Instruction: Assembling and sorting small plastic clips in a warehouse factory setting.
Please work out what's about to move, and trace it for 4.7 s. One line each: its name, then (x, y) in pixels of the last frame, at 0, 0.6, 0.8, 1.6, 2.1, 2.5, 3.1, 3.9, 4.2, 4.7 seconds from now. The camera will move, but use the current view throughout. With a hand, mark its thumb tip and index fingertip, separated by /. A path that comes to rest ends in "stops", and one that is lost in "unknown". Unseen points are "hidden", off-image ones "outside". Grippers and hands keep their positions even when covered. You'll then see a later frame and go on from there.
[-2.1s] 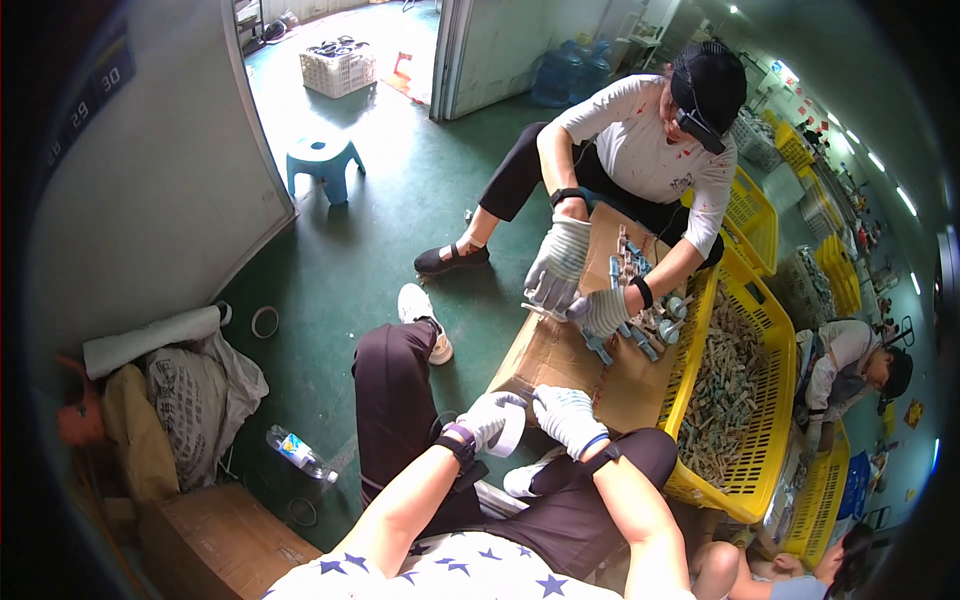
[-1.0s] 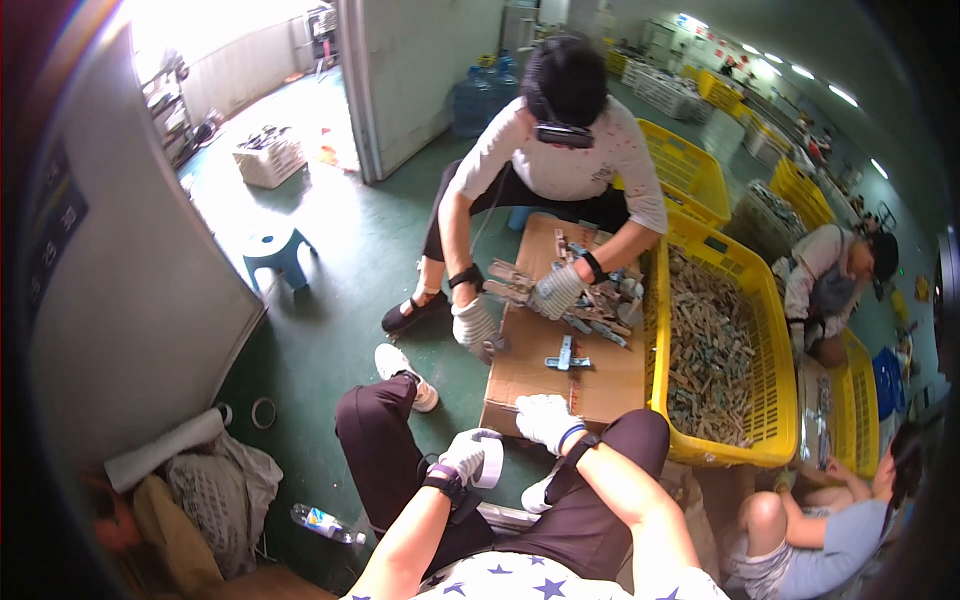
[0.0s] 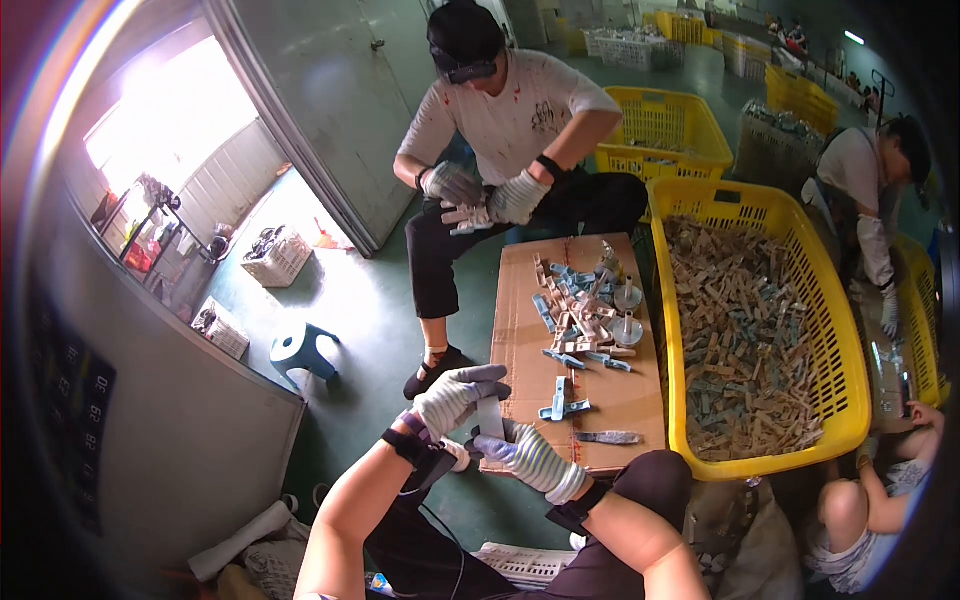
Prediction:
roll of clear tape: (490, 418) (500, 463) (511, 441) (517, 440) (511, 431) (486, 499) (490, 489) (491, 521) (489, 525) (499, 518)
left hand: (498, 388)/(502, 373) (496, 282)/(472, 272) (502, 278)/(487, 274) (508, 278)/(501, 274) (493, 280)/(483, 277) (473, 373)/(449, 360) (472, 462)/(467, 446) (490, 492)/(494, 470) (495, 504)/(507, 483) (505, 505)/(518, 496)
right hand: (484, 443)/(473, 440) (487, 508)/(478, 478) (492, 487)/(490, 462) (501, 477)/(498, 452) (493, 468)/(492, 435) (473, 513)/(466, 513) (483, 493)/(477, 493) (487, 522)/(480, 519) (489, 520)/(480, 520) (495, 510)/(486, 513)

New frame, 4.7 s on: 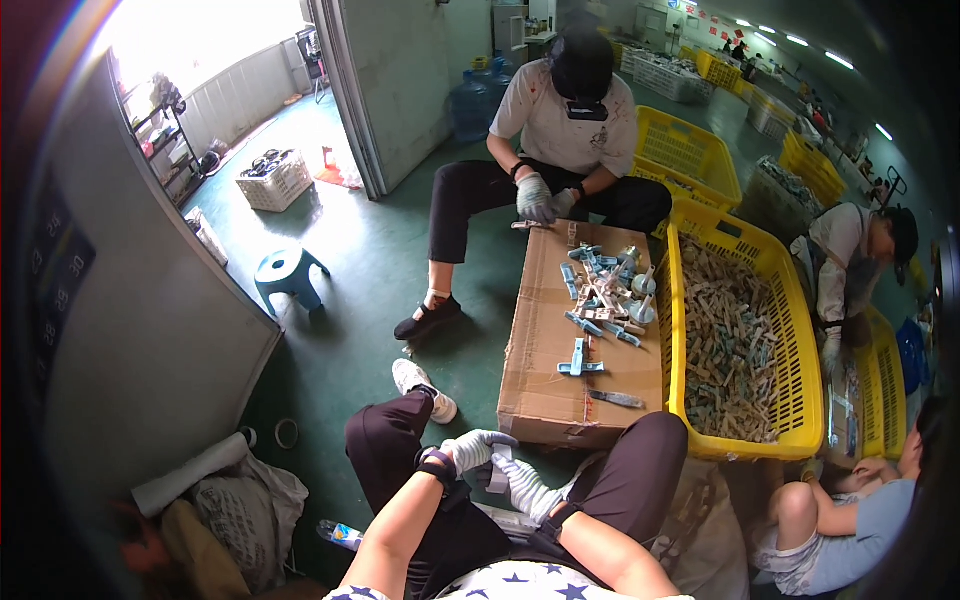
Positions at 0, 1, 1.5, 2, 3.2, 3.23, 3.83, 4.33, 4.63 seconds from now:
roll of clear tape: (499, 468) (488, 465) (471, 475) (479, 471) (488, 478) (489, 477) (496, 478) stops
bunch of round metal parts with shafts: hidden hidden hidden hidden (720, 413) (712, 397) (648, 322) (649, 313) (641, 312)
left hand: (506, 456)/(520, 448) (488, 445)/(493, 443) (473, 451)/(479, 452) (479, 451)/(485, 448) (497, 465)/(501, 454) (496, 466)/(500, 455) (504, 468)/(510, 457) stops
right hand: (499, 459)/(487, 463) (690, 532)/(693, 528) (664, 518)/(672, 516) (654, 519)/(661, 517) (731, 416)/(730, 412) (726, 397)/(725, 392) (654, 313)/(659, 319) (649, 303)/(651, 309) (649, 301)/(646, 301)

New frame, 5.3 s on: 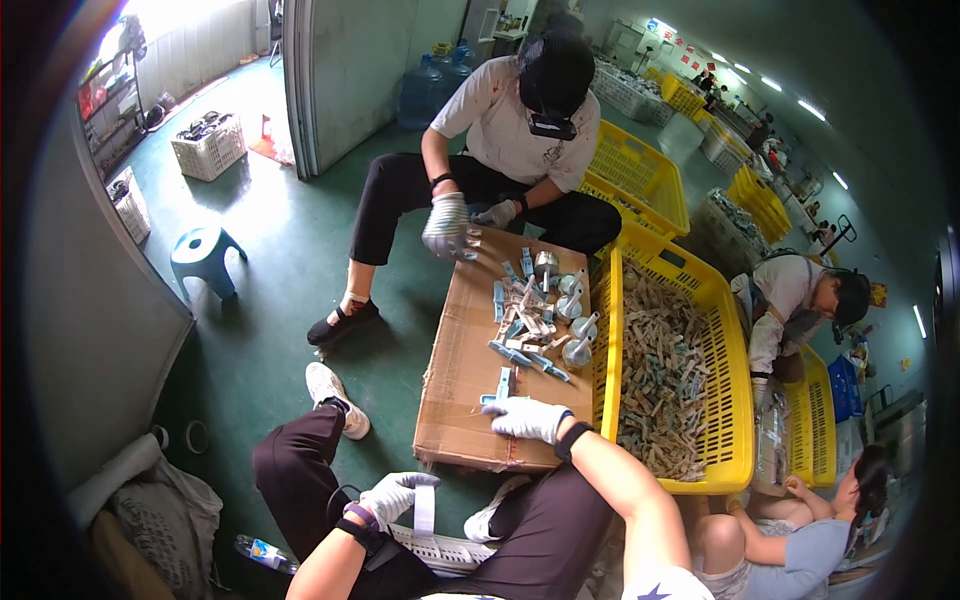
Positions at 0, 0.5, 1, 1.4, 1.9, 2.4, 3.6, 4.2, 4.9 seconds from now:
small flat knife: hidden hidden (517, 420) (520, 439) stops
crossed pair of blue plastic clips: (502, 391) (523, 353) stops
right hand: (501, 427)/(489, 412) (484, 426)/(483, 402) (497, 450)/(503, 453) (447, 477)/(463, 451) (428, 480)/(422, 483) (434, 488)/(432, 494) stops

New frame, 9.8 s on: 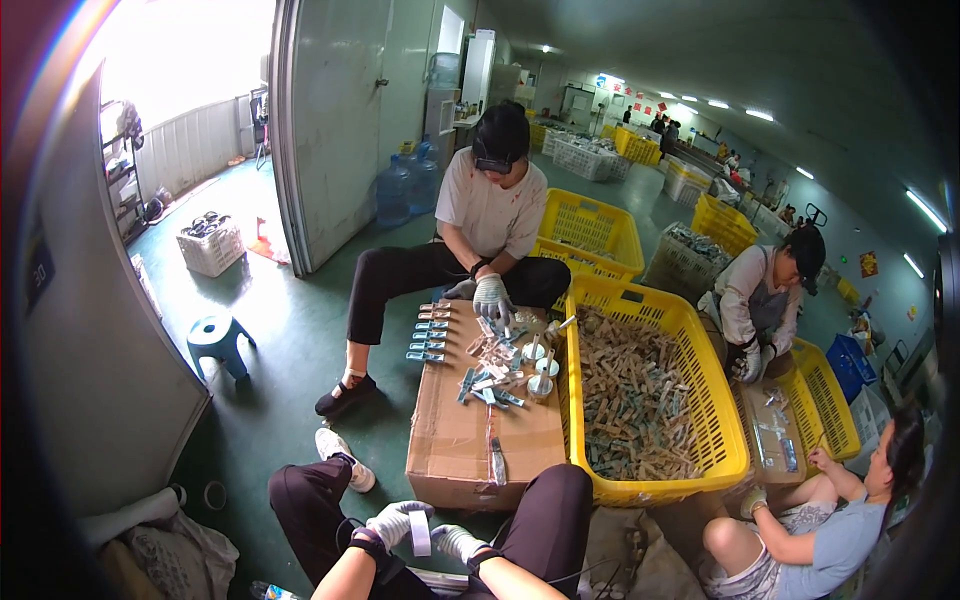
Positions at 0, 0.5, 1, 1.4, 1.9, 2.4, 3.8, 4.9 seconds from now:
right hand: (434, 530)/(429, 522) (434, 531)/(431, 524) (429, 533)/(418, 526) (434, 530)/(425, 523) (434, 532)/(421, 529) (433, 530)/(422, 526) (421, 524)/(415, 515) (421, 541)/(406, 537)

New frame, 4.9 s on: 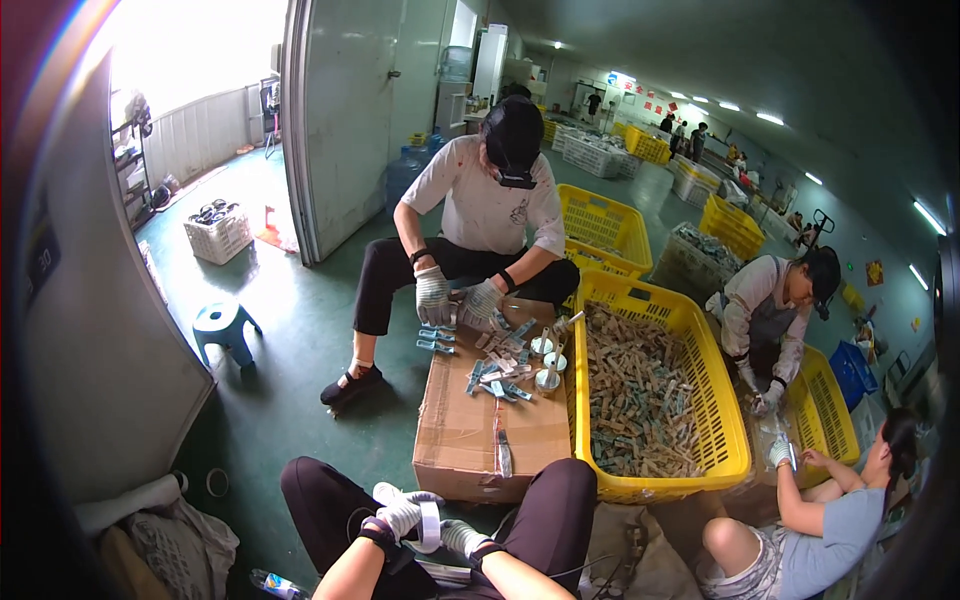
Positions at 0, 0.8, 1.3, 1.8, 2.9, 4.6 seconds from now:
right hand: (430, 526)/(415, 522) (441, 517)/(431, 510) (493, 451)/(504, 439) (511, 448)/(518, 435) (510, 457)/(513, 445) (447, 486)/(442, 451)

